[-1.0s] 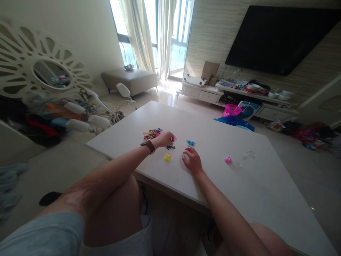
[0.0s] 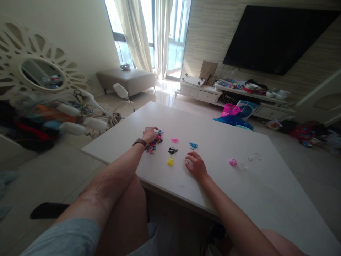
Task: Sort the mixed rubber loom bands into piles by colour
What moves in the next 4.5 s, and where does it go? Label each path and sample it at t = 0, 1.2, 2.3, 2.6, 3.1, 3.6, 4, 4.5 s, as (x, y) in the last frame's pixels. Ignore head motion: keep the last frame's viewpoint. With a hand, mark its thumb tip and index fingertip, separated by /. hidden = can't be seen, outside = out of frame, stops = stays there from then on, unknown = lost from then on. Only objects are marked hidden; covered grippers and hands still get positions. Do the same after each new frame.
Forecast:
left hand: (158, 134)/(158, 131) (154, 129)/(152, 127) (155, 134)/(152, 131) (154, 131)/(151, 131) (151, 140)/(154, 137) (150, 141)/(153, 138) (152, 136)/(152, 134) (153, 134)/(150, 136)

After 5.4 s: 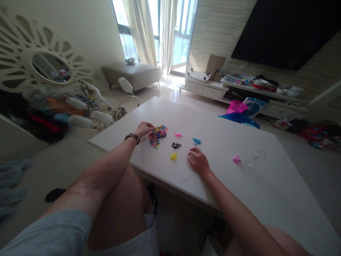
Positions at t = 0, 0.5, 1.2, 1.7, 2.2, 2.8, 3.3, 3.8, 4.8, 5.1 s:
left hand: (157, 129)/(154, 129) (158, 129)/(156, 128) (161, 130)/(159, 128) (183, 143)/(183, 140) (189, 147)/(189, 145) (189, 147)/(190, 145) (188, 146)/(188, 144) stops
right hand: (190, 156)/(188, 157) (190, 156)/(188, 157) (190, 156)/(188, 156) (190, 155)/(187, 150) (189, 157)/(187, 147) (190, 156)/(188, 146) (197, 151)/(195, 146) (200, 150)/(197, 148) (193, 152)/(193, 152) (191, 154)/(190, 148)

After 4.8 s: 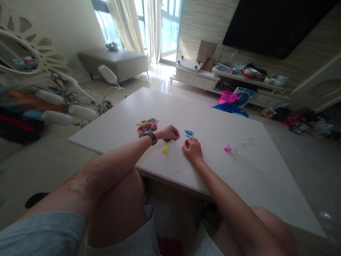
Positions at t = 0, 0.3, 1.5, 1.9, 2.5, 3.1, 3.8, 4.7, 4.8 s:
left hand: (177, 139)/(179, 138) (178, 140)/(180, 138) (180, 139)/(179, 138) (180, 138)/(179, 137) (181, 141)/(179, 139) (180, 143)/(179, 140) (171, 146)/(173, 142) (169, 144)/(171, 142) (169, 146)/(171, 145)
right hand: (185, 144)/(185, 144) (183, 146)/(181, 140) (180, 149)/(176, 142) (180, 149)/(176, 141) (180, 149)/(176, 142) (180, 149)/(176, 144) (182, 147)/(178, 147) stops

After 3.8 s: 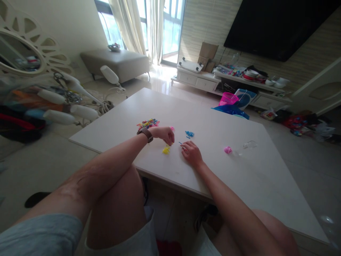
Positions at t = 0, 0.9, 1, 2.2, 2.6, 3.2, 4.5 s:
left hand: (172, 147)/(174, 143) (170, 145)/(172, 143) (169, 147)/(172, 145) (162, 127)/(161, 126) (151, 134)/(151, 131) (149, 135)/(149, 134) (150, 137)/(153, 135)
right hand: (183, 148)/(179, 147) (184, 148)/(180, 147) (184, 148)/(180, 147) (191, 143)/(190, 139) (189, 143)/(188, 140) stops

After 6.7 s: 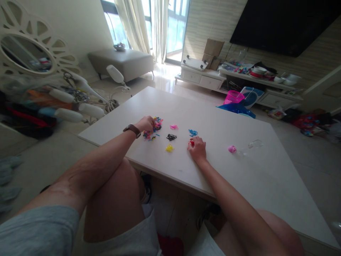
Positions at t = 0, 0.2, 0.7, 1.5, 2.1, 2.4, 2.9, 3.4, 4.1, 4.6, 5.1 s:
blue loom band: hidden hidden hidden hidden hidden hidden hidden hidden hidden (178, 133) (197, 129)
left hand: (152, 133)/(154, 129) (151, 133)/(155, 128) (153, 132)/(153, 127) (165, 135)/(167, 132) (181, 143)/(185, 140) (182, 141)/(187, 139) (176, 135)/(178, 134) (167, 134)/(168, 134) (174, 133)/(175, 129) (180, 134)/(181, 126) (182, 129)/(179, 130)
right hand: (191, 143)/(189, 141) (191, 143)/(189, 141) (191, 143)/(189, 142) (189, 144)/(187, 143) (184, 147)/(181, 143) (185, 141)/(183, 142) (193, 136)/(193, 137) (185, 149)/(188, 141) (177, 130)/(176, 127) (179, 133)/(177, 134) (197, 129)/(198, 129)

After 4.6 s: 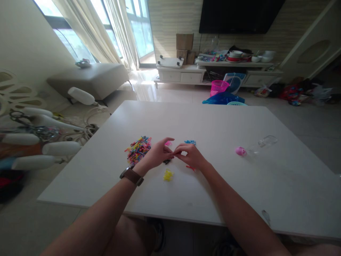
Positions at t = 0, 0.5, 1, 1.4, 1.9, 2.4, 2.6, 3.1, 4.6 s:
blue loom band: (174, 154) (195, 139) (193, 140) hidden hidden hidden hidden hidden hidden
left hand: (176, 156)/(175, 142) (177, 147)/(174, 148) (173, 147)/(171, 147) (163, 145)/(160, 145) (167, 146)/(166, 142) (153, 148)/(153, 144) (151, 159)/(152, 155) (159, 155)/(157, 155) (144, 168)/(147, 163)
right hand: (175, 155)/(173, 157) (195, 139)/(195, 138) (194, 140)/(194, 141) (196, 139)/(195, 140) (196, 139)/(195, 140) stops

